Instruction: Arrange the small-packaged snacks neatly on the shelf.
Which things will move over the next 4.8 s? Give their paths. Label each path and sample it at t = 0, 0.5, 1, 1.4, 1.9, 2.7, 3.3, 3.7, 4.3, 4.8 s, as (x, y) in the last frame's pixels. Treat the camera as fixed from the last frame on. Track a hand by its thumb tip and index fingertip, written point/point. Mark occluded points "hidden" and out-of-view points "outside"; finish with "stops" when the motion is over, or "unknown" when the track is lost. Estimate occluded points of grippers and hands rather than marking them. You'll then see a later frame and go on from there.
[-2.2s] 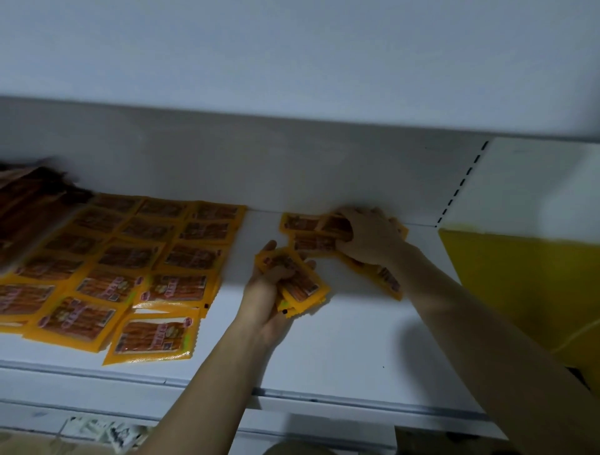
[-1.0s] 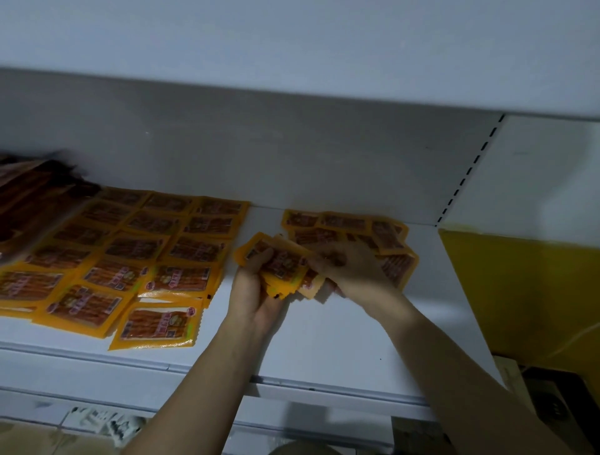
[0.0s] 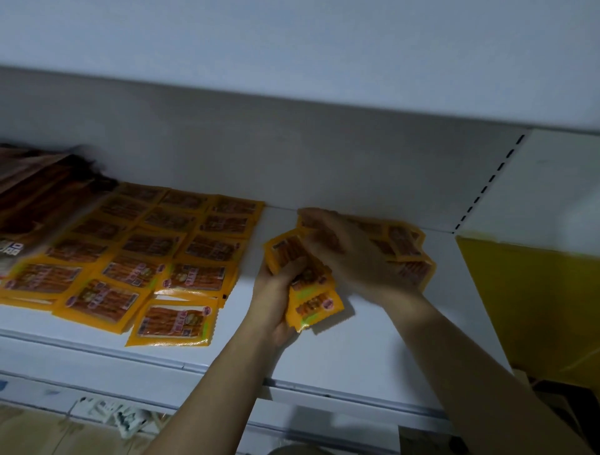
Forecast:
stack of orange snack packets: (302, 280) (190, 300) (56, 287) (21, 296) (37, 294) (32, 244) (31, 239) (50, 237) (40, 236) (74, 222)
orange snack packet: hidden (250, 288) (190, 314) (181, 316) stops
orange snack packet: hidden hidden hidden hidden (114, 281) (163, 186) (132, 191) stops
orange snack packet: hidden hidden hidden hidden hidden (52, 239) (63, 216) (85, 203) (180, 197) (181, 196)
orange snack packet: hidden hidden hidden hidden hidden hidden hidden hidden (104, 237) (138, 215)
left hand: (313, 263)/(309, 246) (217, 269)/(217, 254) (63, 261)/(83, 251) (23, 271)/(53, 246) (46, 278)/(67, 252) (27, 227)/(52, 221) (36, 220)/(52, 209) (72, 218)/(75, 207) (43, 228)/(55, 220) (92, 215)/(98, 204)
right hand: (305, 240)/(301, 216) (256, 265)/(254, 259) (201, 303)/(214, 291) (151, 347)/(165, 319) (36, 312)/(70, 269) (150, 182)/(170, 174) (123, 173)/(142, 184) (84, 201)/(93, 199) (186, 192)/(202, 193) (77, 225)/(83, 222)

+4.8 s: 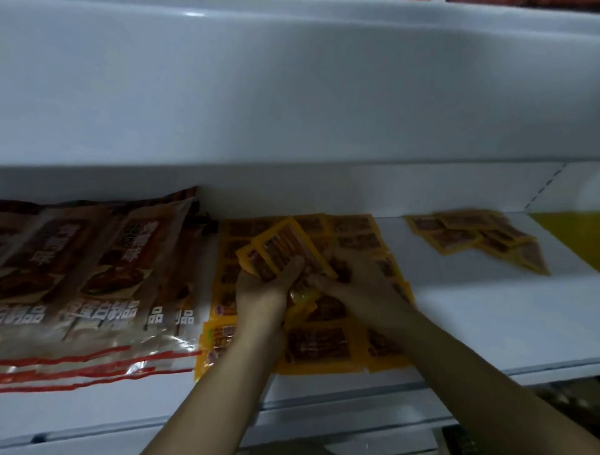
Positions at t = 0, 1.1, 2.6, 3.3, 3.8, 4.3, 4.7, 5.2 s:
stack of orange snack packets: (277, 272) (339, 275) (261, 274) (393, 273) hidden hidden hidden hidden
bunch of orange snack packets: (478, 235) (478, 235) (478, 235) (478, 235) (476, 233) (493, 230) (494, 226) (499, 223)
orange snack packet: (292, 251) (350, 222) stops
orange snack packet: hidden (368, 276) (259, 250) (259, 250) hidden hidden hidden hidden
left hand: (303, 260)/(291, 247) (375, 268)/(367, 259) (274, 262)/(280, 256) (397, 279)/(405, 280) (484, 256)/(449, 207) (519, 250)/(498, 206) (496, 244)/(498, 209) (493, 234)/(506, 204)
right hand: (307, 273)/(304, 269) (369, 246)/(365, 262) (327, 230)/(332, 229) (465, 252)/(470, 248) (525, 254)/(528, 225) (529, 240)/(507, 220) (527, 235)/(519, 205) (534, 232)/(533, 206)

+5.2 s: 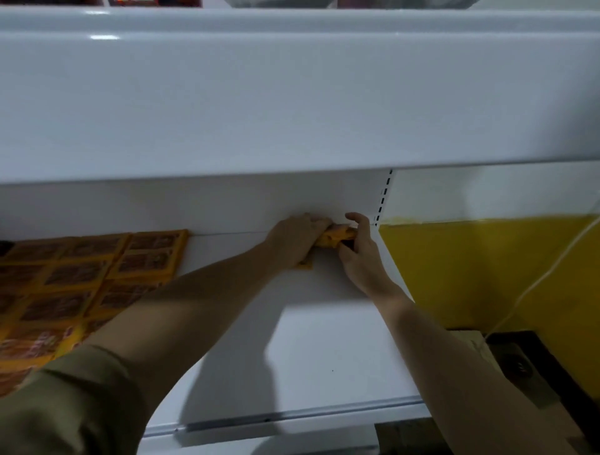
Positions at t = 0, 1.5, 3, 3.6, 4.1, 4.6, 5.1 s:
bunch of orange snack packets: (328, 238) outside outside outside outside outside outside
orange snack packet: hidden hidden outside (119, 289) (124, 290) stops
orange snack packet: hidden (150, 315) (5, 332) (5, 332) (78, 309) (74, 298) outside
left hand: (310, 251)/(328, 217) outside outside outside outside outside outside
right hand: (344, 249)/(345, 219) (141, 262)/(139, 256) outside (111, 288)/(143, 266) (155, 289)/(189, 286) (176, 286)/(186, 286) (62, 283)/(88, 271)

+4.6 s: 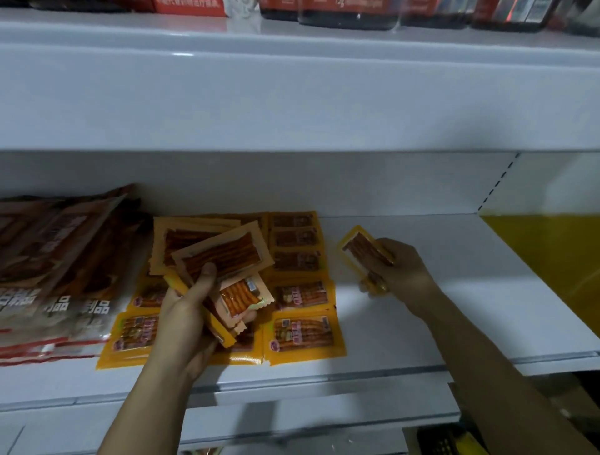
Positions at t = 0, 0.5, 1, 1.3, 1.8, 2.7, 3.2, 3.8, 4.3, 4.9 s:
bunch of orange snack packets: (216, 272) (98, 291) (109, 299) (100, 292) (80, 316) (75, 318) (82, 320) (127, 294) (154, 297) (199, 324)
orange snack packet: (366, 255) (219, 268) hidden hidden hidden hidden hidden hidden hidden hidden
orange snack packet: (223, 257) (114, 275) (159, 292) (201, 265) (214, 252) (232, 250) (240, 248) stops
orange snack packet: hidden hidden hidden (136, 299) (115, 324) (113, 325) (120, 326) (185, 306) (303, 275) (302, 292)
orange snack packet: hidden hidden hidden hidden hidden hidden hidden hidden (158, 278) (203, 305)
left hand: (215, 265)/(216, 248) (98, 289)/(106, 269) (121, 300)/(133, 284) (110, 288)/(119, 276) (80, 314)/(100, 296) (81, 317)/(88, 300) (86, 318)/(96, 301) (126, 288)/(147, 278) (154, 290)/(175, 278) (198, 319)/(221, 308)
right hand: (361, 257)/(365, 258) (246, 253)/(259, 244) (166, 265)/(162, 267) (209, 237)/(201, 251) (211, 244)/(207, 239) (191, 245)/(195, 243) (182, 264)/(181, 253) (187, 280)/(181, 256) (321, 260)/(322, 276) (313, 275)/(339, 289)

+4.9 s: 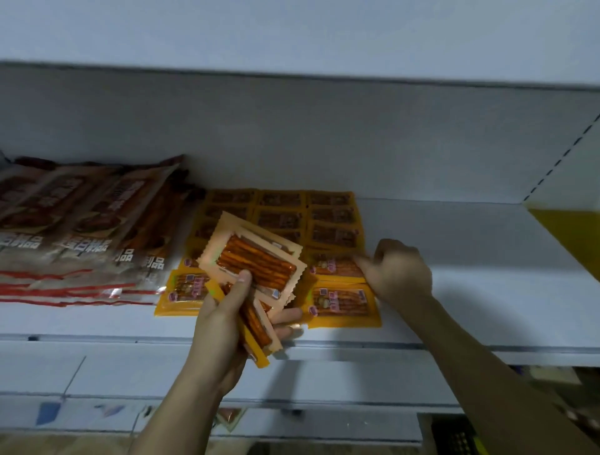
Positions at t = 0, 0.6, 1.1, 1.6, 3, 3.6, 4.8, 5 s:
bunch of orange snack packets: (251, 280) (201, 304) (154, 286) (122, 261) (108, 319) (92, 302) (187, 285) (187, 284)
orange snack packet: hidden (289, 224) (273, 267) hidden hidden hidden (274, 262) (274, 262)
orange snack packet: (255, 263) (225, 285) (203, 277) (243, 287) hidden (373, 306) stops
orange snack packet: hidden hidden hidden hidden (219, 255) (200, 280) (268, 293) (264, 294)
left hand: (253, 273)/(269, 268) (203, 290)/(226, 287) (164, 277)/(183, 274) (167, 272)/(159, 274) (144, 298)/(157, 289) (115, 272)/(134, 270) (211, 310)/(219, 290) (213, 298)/(218, 289)
right hand: (351, 249)/(376, 266) (306, 225)/(301, 229) (270, 268)/(284, 273) (209, 261)/(208, 243) (236, 250)/(231, 244) (242, 275)/(221, 283) (307, 299)/(288, 290) (301, 302)/(285, 286)

